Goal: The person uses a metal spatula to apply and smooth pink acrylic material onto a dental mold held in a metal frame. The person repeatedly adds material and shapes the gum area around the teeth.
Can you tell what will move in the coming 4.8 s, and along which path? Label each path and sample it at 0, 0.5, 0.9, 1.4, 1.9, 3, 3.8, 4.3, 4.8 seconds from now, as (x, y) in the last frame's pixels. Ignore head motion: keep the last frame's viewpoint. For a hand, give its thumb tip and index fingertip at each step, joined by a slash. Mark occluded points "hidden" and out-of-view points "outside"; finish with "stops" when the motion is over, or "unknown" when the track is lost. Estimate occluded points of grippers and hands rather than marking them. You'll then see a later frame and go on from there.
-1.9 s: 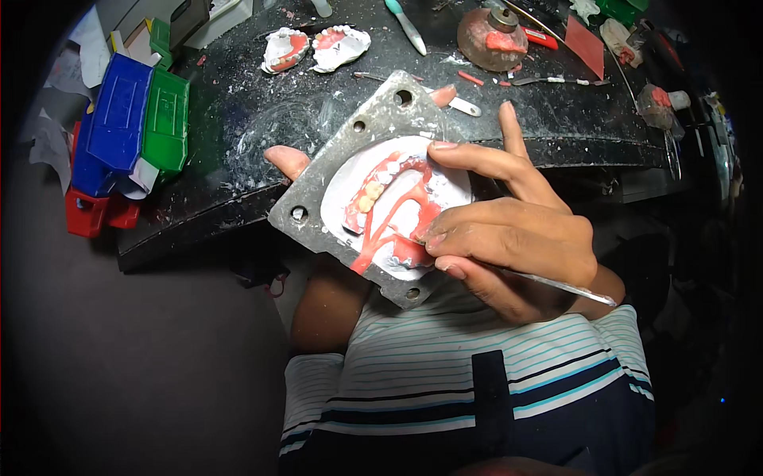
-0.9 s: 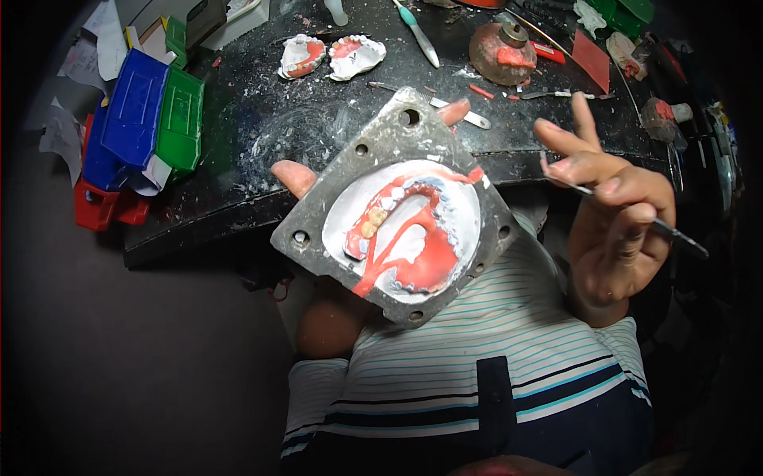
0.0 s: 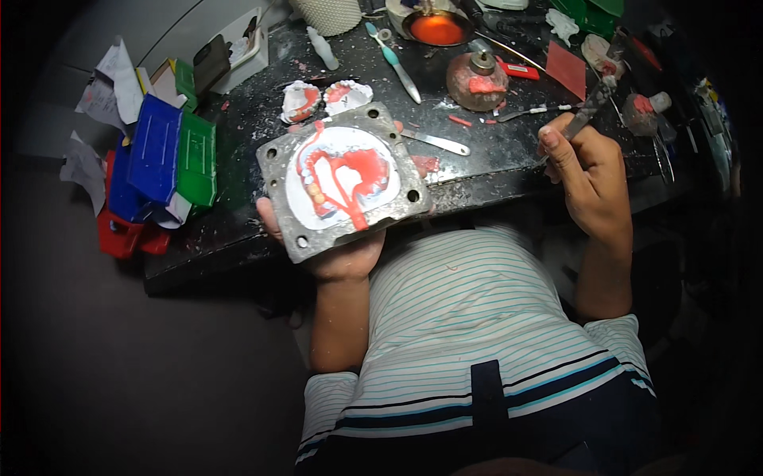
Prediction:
metal flask with dental mold: (342, 181) (345, 184) (357, 189) (340, 190) (323, 190) hidden hidden hidden (312, 165)
flat metal wax knife: (579, 121) (567, 152) (475, 228) (467, 229) (438, 148) hidden hidden hidden (471, 124)
round glass spirit lamp: (477, 80) (477, 80) (477, 80) (477, 80) (477, 80) (452, 160) (449, 160) (464, 153) (478, 88)
left hand: (254, 203)/(320, 131) (250, 201)/(301, 121) (264, 219)/(289, 138) unknown
right hand: (542, 130)/(541, 148) (525, 147)/(519, 144) (429, 223)/(421, 203) (415, 222)/(408, 209) (476, 178)/(494, 175) (450, 191)/(466, 113) (446, 195)/(462, 115) (463, 184)/(472, 111) (467, 112)/(491, 60)

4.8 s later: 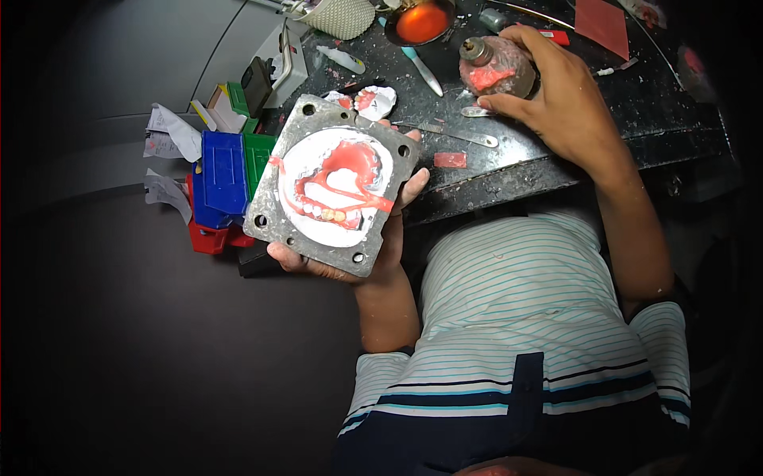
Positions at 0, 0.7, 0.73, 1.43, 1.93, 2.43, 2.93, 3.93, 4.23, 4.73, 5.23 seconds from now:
metal flask with dental mold: (333, 187) (362, 163) (362, 164) (368, 172) (372, 172) hidden hidden hidden (367, 178) (372, 169) (374, 170)
double-ended spatula with white-wrapped handle: (608, 70) (579, 79) (579, 81) outside (493, 153) (447, 189) (447, 189) (439, 204) (438, 213) (558, 8) (556, 6)
left hand: (255, 252)/(305, 127) (286, 215)/(344, 110) (286, 214)/(343, 111) (298, 222)/(339, 127) (301, 221)/(349, 124) unknown
right hand: (491, 97)/(503, 32) (596, 72)/(591, 68) (598, 71)/(594, 69) outside (505, 135)/(498, 110) (471, 175)/(449, 159) (468, 170)/(450, 160) (466, 183)/(444, 172) (471, 193)/(448, 183) (573, 3)/outside (568, 2)/outside

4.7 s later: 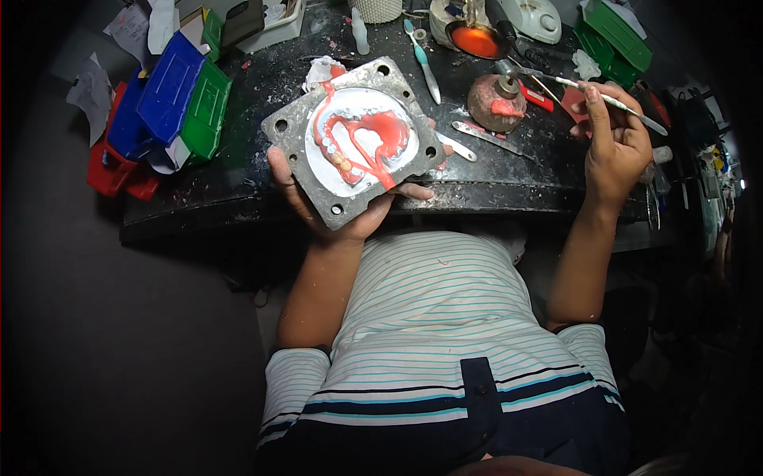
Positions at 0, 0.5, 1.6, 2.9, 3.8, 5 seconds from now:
metal flask with dental mold: (353, 140) (353, 142) (357, 142) (375, 174) (388, 198) (383, 191)
flat metal wax knife: (490, 139) (490, 139) (490, 139) (592, 146) (522, 212) (519, 218)
double-ended spatula with white-wrapped handle: (584, 89) (581, 87) (578, 123) (574, 132) stops
left hand: (250, 155)/(350, 83) (251, 154)/(357, 86) (258, 149)/(370, 85) (277, 122)/(421, 94) (293, 133)/(400, 125) (312, 117)/(430, 145)
right hand: (591, 91)/(595, 82) (587, 88)/(589, 78) (575, 95)/(583, 122) (568, 157)/(562, 153) (476, 202)/(474, 174) (473, 197)/(473, 179)

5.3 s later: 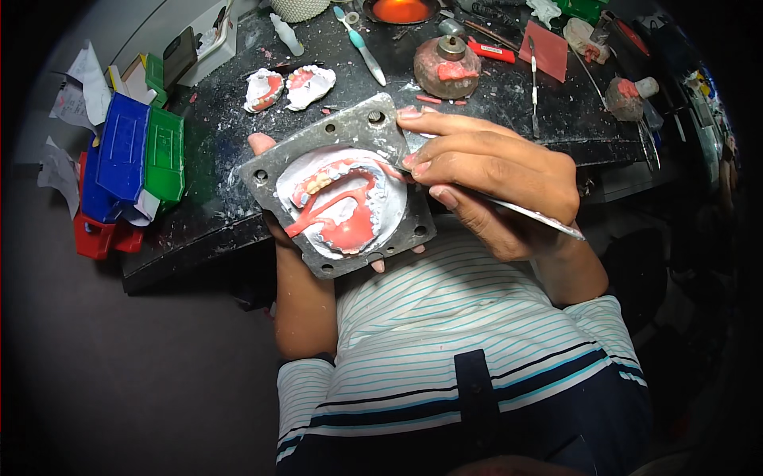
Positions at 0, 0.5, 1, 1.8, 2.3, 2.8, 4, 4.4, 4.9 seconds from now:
metal flask with dental mold: (341, 190) (335, 188) (334, 182) (344, 176) (336, 182) (340, 181) (333, 181) (326, 190) (323, 190)
flat metal wax knife: (489, 199) (471, 216) (468, 221) (509, 190) (476, 184) (506, 142) (533, 100) (538, 117) (487, 177)
left hand: (246, 141)/(378, 132) (231, 139)/(375, 104) (226, 143)/(364, 97) (255, 141)/(379, 116) (261, 122)/(388, 126) (318, 159)/(353, 152) (317, 140)/(385, 117) (260, 130)/(365, 95) (237, 155)/(340, 111)
right hand: (432, 186)/(425, 168) (431, 189)/(416, 172) (429, 192)/(425, 173) (454, 157)/(450, 137) (431, 168)/(428, 150) (444, 164)/(437, 143) (523, 126)/(486, 121) (577, 127)/(524, 108) (441, 186)/(431, 156)

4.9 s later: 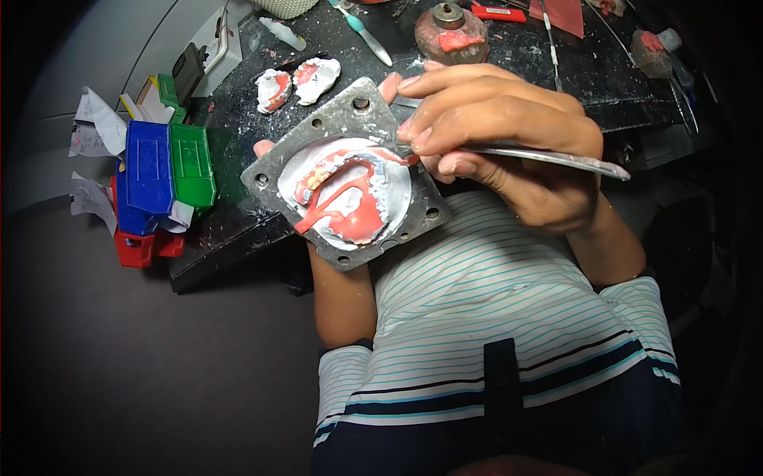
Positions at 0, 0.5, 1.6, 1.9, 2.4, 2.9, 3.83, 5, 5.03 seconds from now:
metal flask with dental mold: (346, 180) (345, 180) (342, 176) (342, 174) (340, 172) (339, 170) (341, 170) (340, 154) (342, 153)
flat metal wax knife: (507, 151) (486, 146) (488, 154) (487, 160) (483, 165) (481, 172) (480, 163) (562, 83) (562, 81)
left hand: (256, 158)/(350, 99) (256, 155)/(348, 100) (247, 151)/(344, 76) (241, 154)/(339, 76) (236, 161)/(320, 75) (245, 156)/(316, 74) (274, 136)/(314, 74) (247, 213)/(335, 82) (253, 229)/(339, 82)
right hand: (445, 170)/(429, 140) (426, 169)/(415, 146) (430, 161)/(420, 143) (433, 162)/(417, 143) (423, 163)/(417, 146) (427, 162)/(420, 145) (424, 158)/(417, 141) (555, 96)/(523, 78) (570, 91)/(535, 73)

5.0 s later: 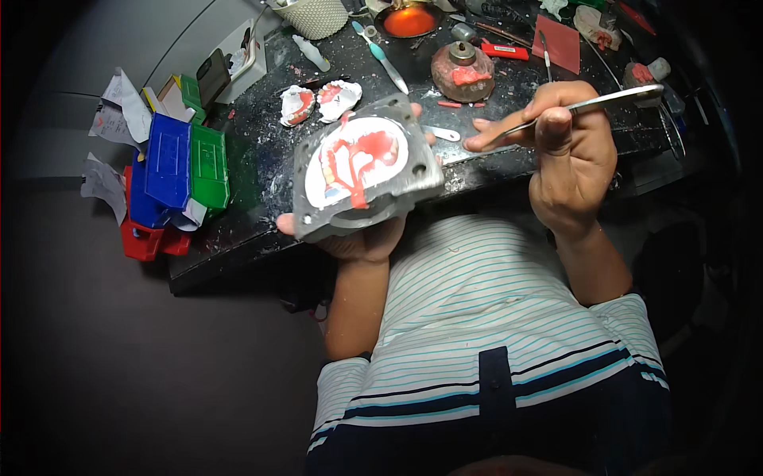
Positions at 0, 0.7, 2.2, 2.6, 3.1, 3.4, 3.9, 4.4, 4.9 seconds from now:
metal flask with dental mold: (364, 167) (371, 202) (371, 208) (376, 209) (345, 187) (343, 182) (370, 166) (372, 172) (373, 154)
flat metal wax knife: (554, 114) (490, 266) (494, 247) (525, 174) (486, 144) (484, 125) stops
double-ended spatula with white-wrapped handle: (547, 65) (547, 65) (547, 65) (547, 65) (547, 65) (547, 65) (569, 32) outside (546, 13)
left hand: (277, 225)/(364, 103) (286, 249)/(340, 137) (279, 241)/(349, 146) (299, 222)/(378, 151) (325, 259)/(311, 174) (269, 242)/(289, 149) (278, 193)/(343, 97) (286, 194)/(343, 112) (295, 199)/(340, 127)
right hand: (559, 122)/(533, 108) (432, 249)/(420, 224) (447, 228)/(434, 207) (503, 167)/(470, 152) (494, 153)/(516, 161) (539, 82)/(565, 97) (574, 45)/(571, 46) (501, 4)/outside (544, 22)/(538, 9)

